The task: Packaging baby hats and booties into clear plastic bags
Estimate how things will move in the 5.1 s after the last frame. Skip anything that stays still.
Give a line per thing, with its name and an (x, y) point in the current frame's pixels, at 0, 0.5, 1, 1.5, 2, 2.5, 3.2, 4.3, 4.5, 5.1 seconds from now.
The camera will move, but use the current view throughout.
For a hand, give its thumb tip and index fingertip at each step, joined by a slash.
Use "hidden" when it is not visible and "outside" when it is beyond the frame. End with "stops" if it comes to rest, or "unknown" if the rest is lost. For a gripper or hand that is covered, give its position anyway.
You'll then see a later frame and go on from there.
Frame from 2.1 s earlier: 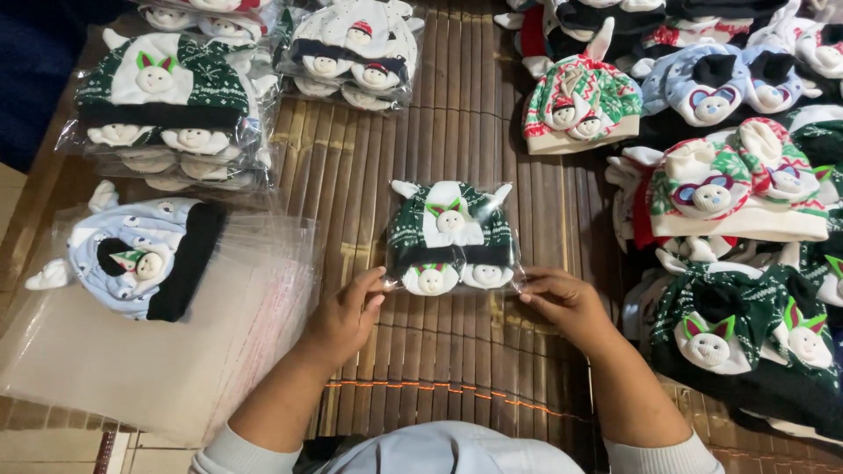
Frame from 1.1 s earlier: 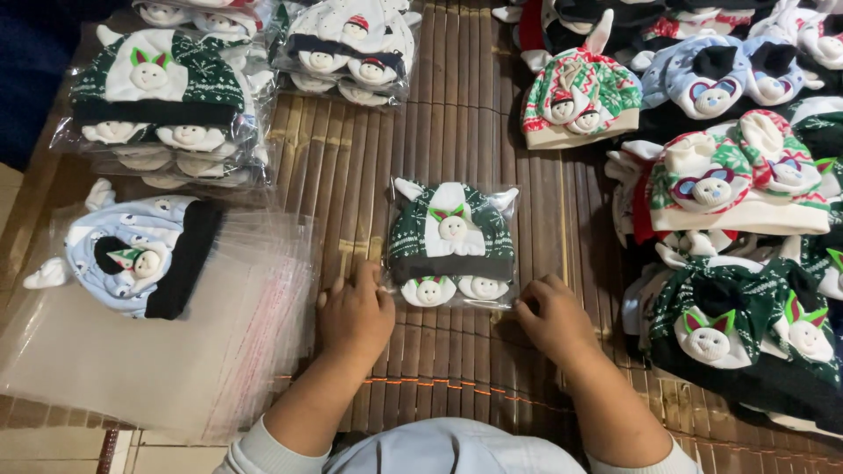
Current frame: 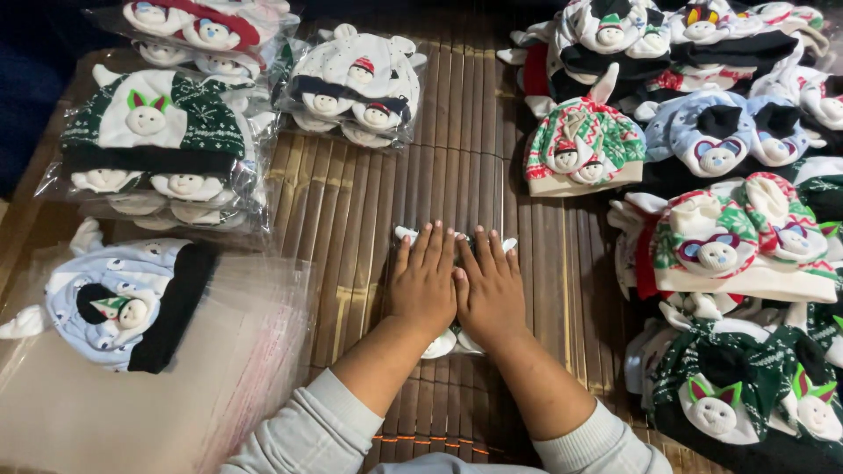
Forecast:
bagged green hat and booties set: (454, 290) (454, 293) (454, 293) (453, 291) (451, 291) (449, 299) (449, 297) (451, 324) (450, 331) (449, 336)
left hand: (453, 272)/(453, 231) (454, 272)/(450, 233) (452, 272)/(448, 233) (447, 273)/(449, 232) (438, 261)/(425, 220) (421, 276)/(425, 245) (442, 301)/(434, 255) (402, 327)/(415, 334) (403, 344)/(412, 336) (410, 347)/(405, 319)
right hand: (458, 272)/(461, 237) (458, 272)/(459, 237) (458, 272)/(459, 238) (454, 272)/(462, 240) (451, 266)/(468, 236) (467, 281)/(479, 237) (448, 303)/(453, 261) (443, 397)/(431, 363) (445, 414)/(431, 375) (460, 357)/(461, 307)

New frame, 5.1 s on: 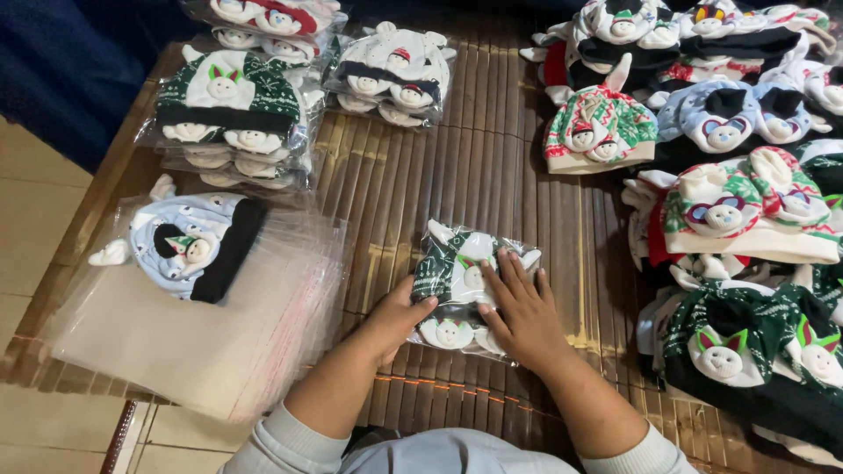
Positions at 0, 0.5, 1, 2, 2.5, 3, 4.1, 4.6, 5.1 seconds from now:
bagged green hat and booties set: (472, 290) (432, 223) (418, 33) (407, 51) stops
bagged pink hat set with red brim: (267, 12) (267, 12) (267, 12) (267, 12) (267, 12) (272, 12) (286, 17) (277, 21) (277, 21)
left hand: (435, 299)/(431, 278) (398, 227)/(394, 205) (383, 30)/(386, 14) (427, 78)/(426, 49) (433, 100)/(433, 43) (322, 53)/(304, 16) (289, 21)/(288, 3) (485, 212)/(485, 179) (483, 257)/(487, 230)
right hand: (482, 307)/(484, 263) (512, 284)/(510, 252) (497, 298)/(513, 262) (490, 299)/(513, 262) (488, 299)/(513, 260) (488, 300)/(513, 261) (489, 300)/(513, 261) (491, 299)/(511, 261) (507, 281)/(514, 258)

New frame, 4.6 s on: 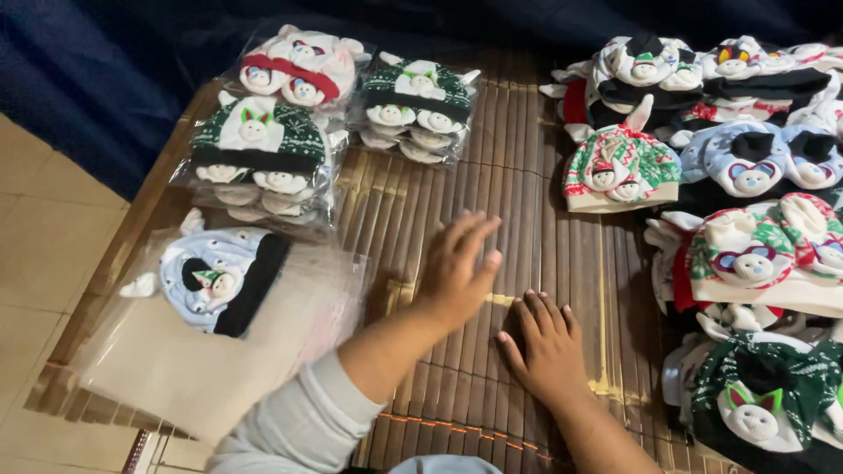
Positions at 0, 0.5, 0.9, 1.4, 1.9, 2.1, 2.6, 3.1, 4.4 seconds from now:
red-green patterned snowman baby hat: (622, 167) (622, 167) (622, 167) (630, 167) (631, 157) (632, 152) (621, 100) (504, 277) (496, 317)
red-green patterned snowman bootie: (605, 170) (605, 170) (605, 170) (612, 161) (611, 155) (593, 172) (542, 221) (480, 280) (406, 256)
red-green patterned snowman bootie: (631, 180) (631, 180) (631, 180) hidden hidden hidden hidden (517, 282) (540, 311)
left hand: (494, 252)/(494, 218) (493, 292)/(497, 266) (498, 295)/(504, 274) (501, 298)/(510, 282) (500, 297)/(509, 283) (502, 298)/(510, 283) (500, 299)/(510, 285) (448, 264)/(446, 248) (393, 283)/(396, 255)
right hand: (501, 336)/(521, 299) (518, 318)/(526, 294) (605, 219)/(614, 201) (625, 212)/(637, 157) (614, 192)/(616, 155) (628, 173)/(628, 143) (638, 110)/(646, 85) (484, 317)/(483, 281) (558, 331)/(555, 320)

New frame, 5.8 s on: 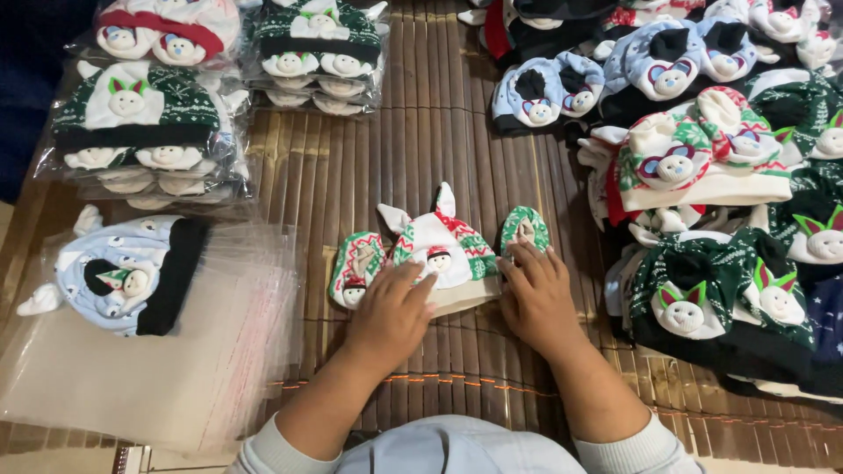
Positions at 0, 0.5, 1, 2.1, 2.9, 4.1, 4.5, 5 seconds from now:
red-green patterned snowman baby hat: (441, 261) (443, 259) (443, 252) (455, 249) (468, 254) (457, 245) stops
red-green patterned snowman bootie: (357, 269) (357, 269) (357, 269) (357, 269) (355, 264) (441, 275) (444, 288) (431, 293)
red-green patterned snowman bootie: (523, 237) (541, 233) (477, 269) (496, 288) (472, 296) stops
left hand: (437, 303)/(438, 273) (443, 283)/(449, 263) (430, 260)/(448, 238) (455, 288)/(466, 263) (471, 306)/(471, 274) (420, 261)/(418, 257) (433, 267)/(431, 256) (422, 285)/(429, 275)
right hand: (506, 286)/(496, 258) (521, 271)/(522, 239) (456, 317)/(439, 306) (496, 308)/(488, 292) (359, 310)/(351, 259) (449, 308)/(428, 289) (450, 310)/(440, 290) (435, 305)/(425, 288)

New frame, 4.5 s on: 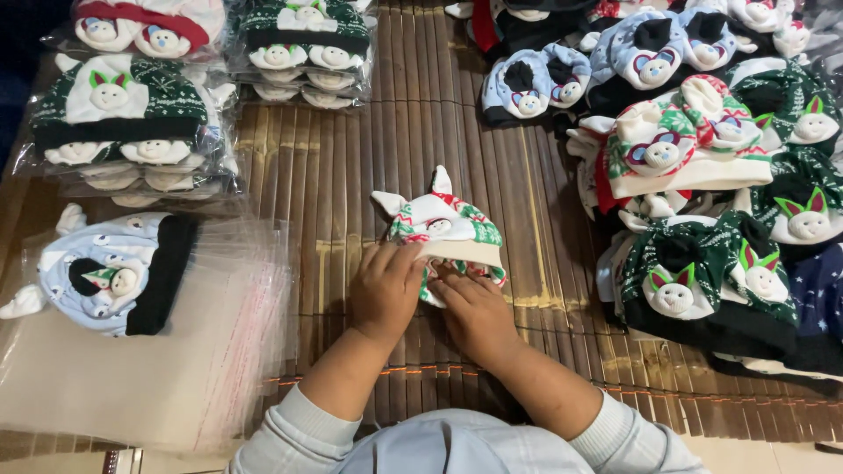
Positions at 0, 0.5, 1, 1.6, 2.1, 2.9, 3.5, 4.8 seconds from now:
red-green patterned snowman bootie: (436, 279) (423, 284) (416, 289) (424, 291) stops
left hand: (423, 259)/(422, 248) (414, 277)/(420, 267) (399, 284)/(397, 256) (405, 279)/(392, 262) (395, 264)/(399, 253) (421, 275)/(421, 282) (432, 250)/(433, 205) (429, 263)/(422, 223)
right hand: (442, 302)/(431, 282) (427, 297)/(416, 280) (431, 302)/(418, 287) (484, 274)/(484, 253) (484, 277)/(490, 267) (495, 301)/(490, 288) (442, 236)/(439, 202) (472, 276)/(472, 233)

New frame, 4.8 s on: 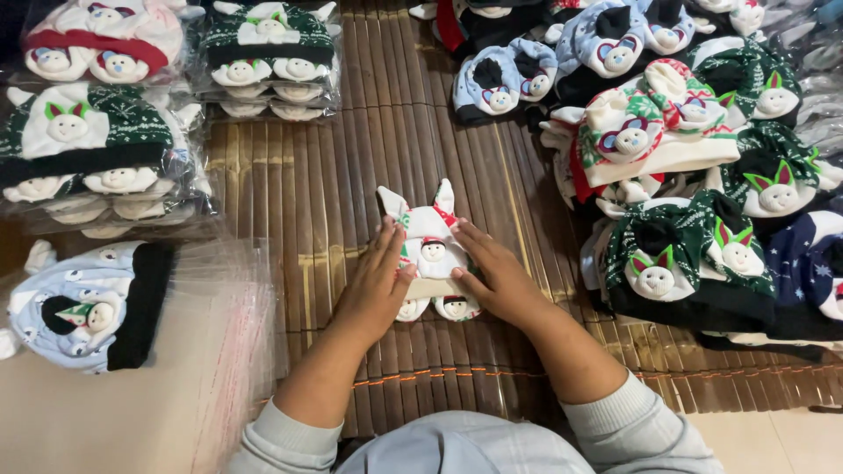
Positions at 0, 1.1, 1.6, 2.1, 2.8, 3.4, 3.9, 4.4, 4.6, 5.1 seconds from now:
red-green patterned snowman baby hat: (429, 250) (428, 248) (429, 246) (416, 232) (404, 245) (405, 245) (405, 245) (466, 226) (502, 221) (517, 236)
red-green patterned snowman bootie: (457, 305) (445, 313) (436, 314) hidden hidden hidden hidden hidden hidden hidden
clear plastic bag: hidden hidden hidden hidden (106, 395) (125, 389) (109, 382) (224, 245) (359, 252) (373, 225)
left hand: (412, 266)/(401, 227) (409, 266)/(371, 263) (417, 273)/(385, 257) (420, 277)/(415, 257) (222, 387)/(168, 381) (102, 380)/(101, 376) outside (227, 245)/(204, 241) (379, 256)/(371, 257) (398, 291)/(401, 272)
right hand: (455, 275)/(452, 232) (459, 263)/(479, 253) (450, 270)/(472, 248) (426, 279)/(430, 234) (418, 289)/(402, 260) (418, 287)/(405, 260) (422, 293)/(409, 255) (475, 260)/(481, 221) (509, 258)/(522, 218) (526, 275)/(536, 237)

